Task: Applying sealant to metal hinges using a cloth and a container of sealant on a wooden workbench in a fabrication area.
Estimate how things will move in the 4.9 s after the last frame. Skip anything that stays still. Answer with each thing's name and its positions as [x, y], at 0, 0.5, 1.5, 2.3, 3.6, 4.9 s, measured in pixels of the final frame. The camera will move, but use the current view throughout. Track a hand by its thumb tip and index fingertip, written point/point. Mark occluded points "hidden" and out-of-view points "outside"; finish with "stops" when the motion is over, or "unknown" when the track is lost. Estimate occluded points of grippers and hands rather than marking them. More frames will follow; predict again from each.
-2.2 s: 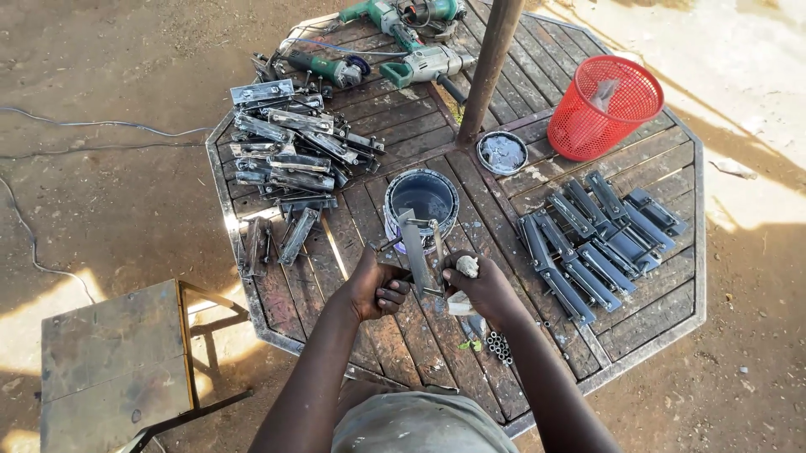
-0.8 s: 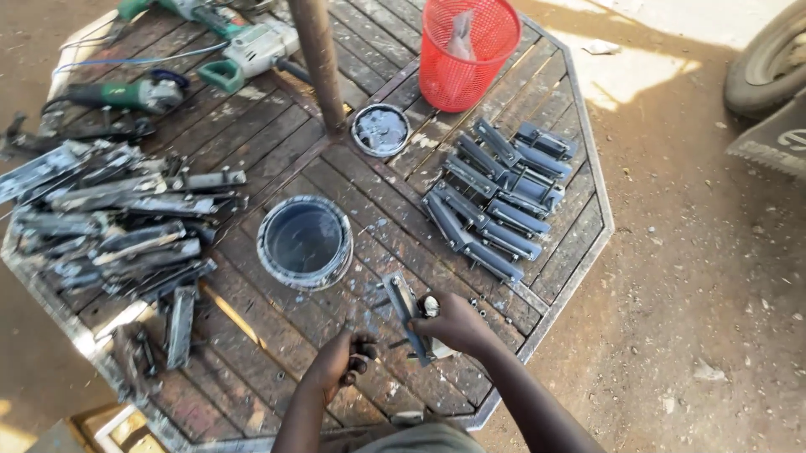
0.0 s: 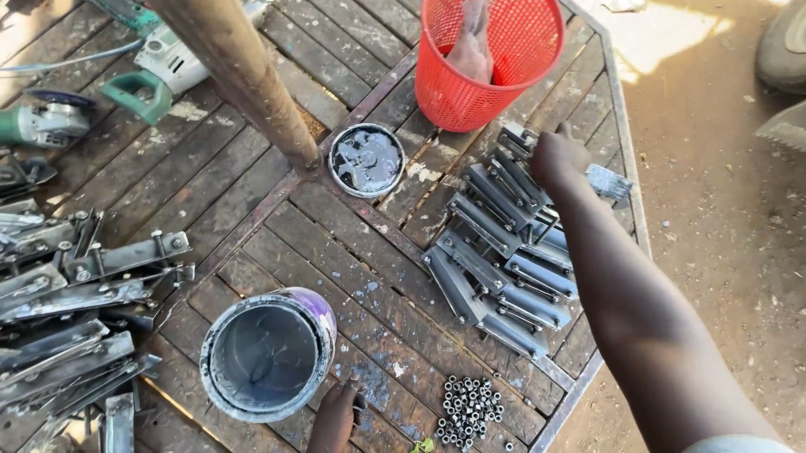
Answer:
paintbrush wrapped in cloth: [582, 174] [496, 307] outside outside outside outside
angled metal hinge bracket: [118, 425] [118, 425] [140, 392] [136, 418] outside outside
left hand: [356, 371]/[360, 400] [310, 368]/[313, 401] [159, 417]/[114, 395] [140, 423]/[154, 404] outside outside
right hand: [534, 156]/[544, 152] [491, 283]/[489, 276] outside/[138, 452] outside outside outside

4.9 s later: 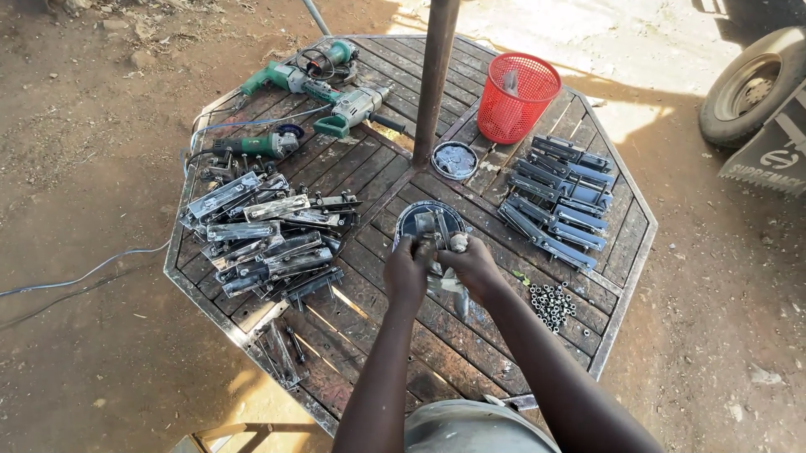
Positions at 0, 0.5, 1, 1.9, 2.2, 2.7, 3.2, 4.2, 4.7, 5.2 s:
paintbrush wrapped in cloth: [456, 277] [470, 295] [463, 294] [491, 263] [490, 232] [441, 221] [442, 223] [473, 209] [477, 193] [443, 193]
angled metal hinge bracket: [427, 235] [374, 288] [420, 285] [374, 216] [370, 207] [371, 189] [377, 210] [391, 219] [400, 223] [405, 220]
left hand: [428, 246]/[427, 247] [362, 281]/[364, 283] [413, 269]/[420, 278] [378, 236]/[373, 237] [371, 225]/[369, 232] [361, 208]/[362, 217] [370, 231]/[373, 236] [384, 239]/[384, 246] [376, 233]/[376, 237] [383, 226]/[391, 228]
right hand: [432, 256]/[434, 251] [448, 293]/[459, 290] [440, 262]/[441, 249] [503, 228]/[498, 234] [500, 200]/[491, 218] [431, 217]/[441, 212] [439, 213]/[448, 221] [469, 198]/[471, 204] [474, 181]/[476, 187] [440, 180]/[442, 183]

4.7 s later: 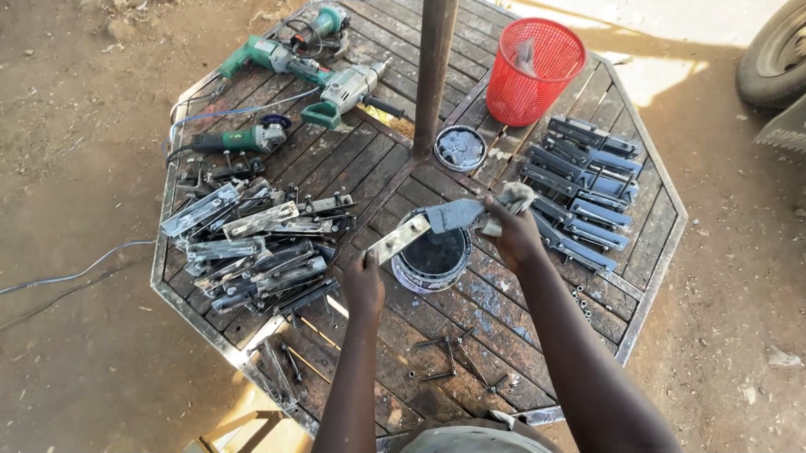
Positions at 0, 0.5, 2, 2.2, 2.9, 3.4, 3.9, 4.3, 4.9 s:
paintbrush wrapped in cloth: [486, 209] [447, 214] [515, 214] [517, 214] [530, 212] [481, 243] [500, 226] [492, 235] [550, 186]
angled metal hinge bracket: [399, 238] [405, 238] [420, 240] [418, 241] [412, 245] [437, 236] [434, 239] [439, 234] [442, 232]
left hand: [372, 252]/[374, 254] [380, 246]/[389, 245] [381, 248]/[384, 250] [376, 250]/[381, 250] [374, 260]/[381, 276] [402, 258]/[399, 270] [401, 255]/[395, 270] [406, 254]/[397, 266] [408, 256]/[405, 267]
right hand: [483, 197]/[485, 200] [442, 201]/[445, 201] [506, 204]/[513, 206] [511, 206]/[518, 208] [531, 204]/[536, 204] [478, 241]/[477, 230] [498, 224]/[494, 211] [489, 233]/[483, 219] [540, 185]/[551, 176]

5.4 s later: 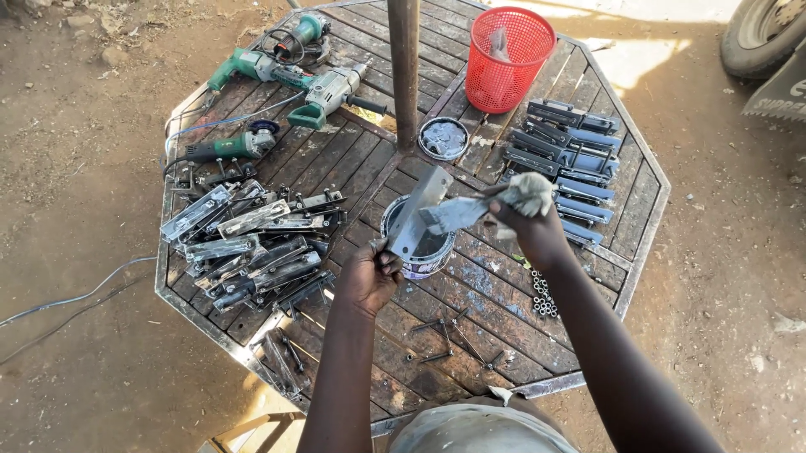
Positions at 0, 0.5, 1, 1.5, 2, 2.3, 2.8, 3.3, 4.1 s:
paintbrush wrapped in cloth: [494, 204] [517, 182] [509, 196] [484, 211] [518, 191] [553, 174] [504, 208] [527, 218] [526, 212]
angled metal hinge bracket: [419, 213] [427, 210] [433, 209] [437, 205] [442, 210] [435, 208] [440, 211] [439, 192] [452, 205]
left hand: [386, 238]/[382, 249] [396, 237]/[390, 247] [399, 236]/[397, 244] [406, 235]/[403, 242] [409, 235]/[402, 245] [405, 239]/[400, 247] [416, 239]/[409, 248] [414, 228]/[409, 238] [419, 236]/[413, 243]
right hand: [482, 205]/[481, 191] [515, 178]/[516, 166] [506, 191]/[504, 177] [479, 210]/[478, 196] [518, 182]/[515, 172] [562, 173]/[562, 170] [515, 211]/[516, 206] [511, 222]/[523, 207] [507, 216]/[507, 199]

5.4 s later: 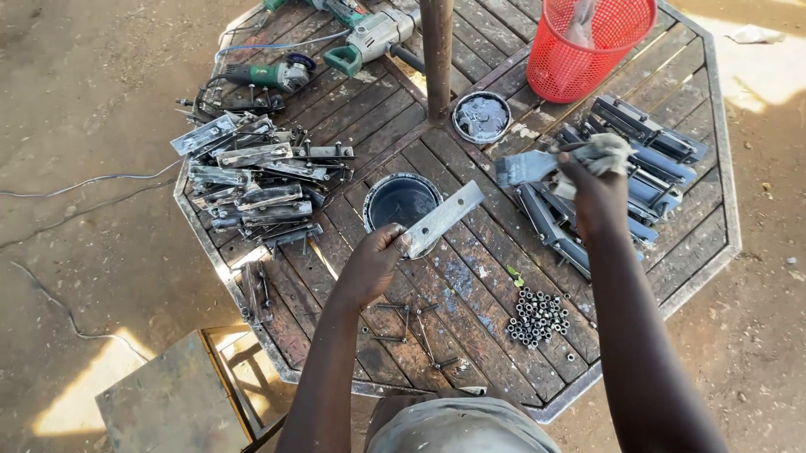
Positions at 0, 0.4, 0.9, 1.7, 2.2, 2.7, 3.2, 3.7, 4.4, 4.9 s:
paintbrush wrapped in cloth: [563, 162] [526, 185] [542, 213] [542, 223] [523, 220] [446, 196] [399, 206] [417, 187] [431, 203] [474, 194]
angled metal hinge bracket: [442, 219] [440, 214] [389, 225] [315, 245] [304, 226] [343, 276] [329, 252] [338, 242] [382, 229] [396, 223]
left hand: [408, 236]/[418, 247] [404, 235]/[417, 237] [356, 248]/[361, 244] [298, 253]/[299, 252] [291, 233]/[272, 223] [319, 305]/[325, 308] [301, 276]/[309, 283] [313, 265]/[320, 270] [357, 244]/[362, 249] [360, 242]/[366, 247]
right hand: [561, 157]/[567, 148] [509, 184]/[524, 163] [533, 206]/[532, 202] [533, 213]/[534, 209] [512, 214]/[514, 209] [431, 200]/[438, 190] [391, 212]/[397, 200] [418, 195]/[420, 186] [433, 204]/[436, 189] [474, 187]/[482, 176]

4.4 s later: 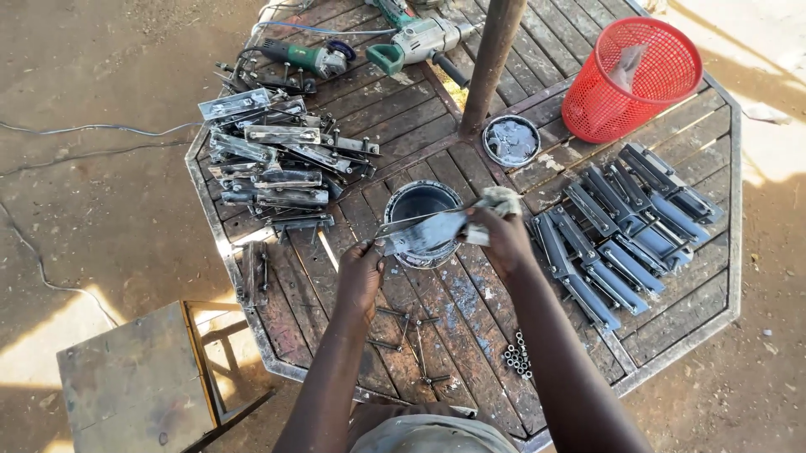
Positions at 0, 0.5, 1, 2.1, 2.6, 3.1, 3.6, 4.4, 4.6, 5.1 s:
paintbrush wrapped in cloth: [466, 218] [510, 216] [539, 219] [501, 238] [483, 248] [500, 216] [538, 204] [513, 227] [568, 201] [601, 194]
angled metal hinge bracket: [409, 234] [424, 231] [426, 227] [443, 222] [447, 217] [439, 216] [444, 213] [450, 206] [444, 207] [453, 206]
left hand: [381, 245]/[385, 251] [384, 243]/[390, 250] [385, 240]/[388, 250] [404, 235]/[409, 244] [419, 232]/[426, 244] [409, 239]/[412, 239] [401, 232]/[407, 236] [408, 228]/[412, 234] [399, 232]/[397, 237] [408, 232]/[399, 236]
right hand: [469, 219]/[472, 204] [513, 210]/[520, 200] [538, 210]/[551, 201] [486, 246]/[491, 231] [463, 253]/[459, 241] [495, 220]/[500, 206] [530, 202]/[539, 189] [496, 227]/[508, 213] [548, 201]/[566, 193] [593, 188]/[605, 180]

